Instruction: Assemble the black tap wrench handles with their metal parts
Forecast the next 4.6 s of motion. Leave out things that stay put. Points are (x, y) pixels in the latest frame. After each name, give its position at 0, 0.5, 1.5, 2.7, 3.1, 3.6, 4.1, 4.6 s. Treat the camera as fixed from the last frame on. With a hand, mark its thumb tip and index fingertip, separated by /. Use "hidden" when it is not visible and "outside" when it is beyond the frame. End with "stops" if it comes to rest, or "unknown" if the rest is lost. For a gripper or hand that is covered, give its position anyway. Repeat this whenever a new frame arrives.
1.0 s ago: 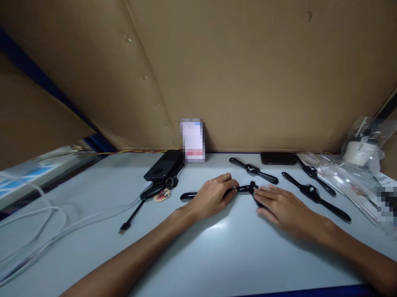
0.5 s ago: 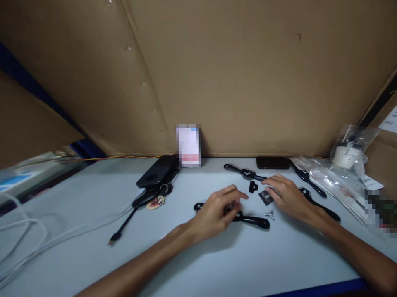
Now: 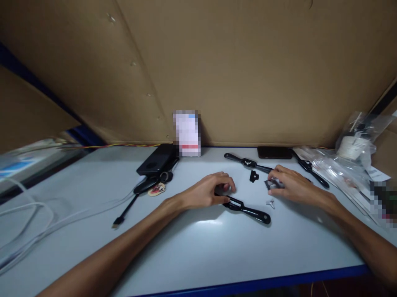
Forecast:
black two-handled wrench body: (233, 204) (240, 200) (251, 209) stops
slotted grey metal plate: (274, 185) (277, 185) (254, 198) (251, 213) stops
small black clamp cap: (254, 176) (254, 176) (254, 176) (254, 176) (254, 176) (254, 176) (261, 182) (251, 209)
left hand: (230, 200)/(233, 195) (238, 206)/(238, 197) (245, 215)/(243, 206) (247, 221)/(246, 207) (248, 223)/(246, 208) (250, 223)/(247, 207) (250, 224)/(249, 207) (250, 224)/(245, 207)
right hand: (270, 191)/(269, 184) (275, 192)/(276, 183) (258, 194)/(250, 190) (254, 199)/(249, 205) (261, 183)/(256, 186) (266, 186)/(258, 181) (266, 183)/(259, 181) (255, 197)/(258, 203)

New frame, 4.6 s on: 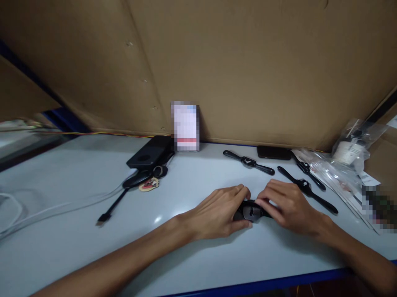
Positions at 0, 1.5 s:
right hand: (258, 197)/(259, 203) (255, 204)/(249, 210)

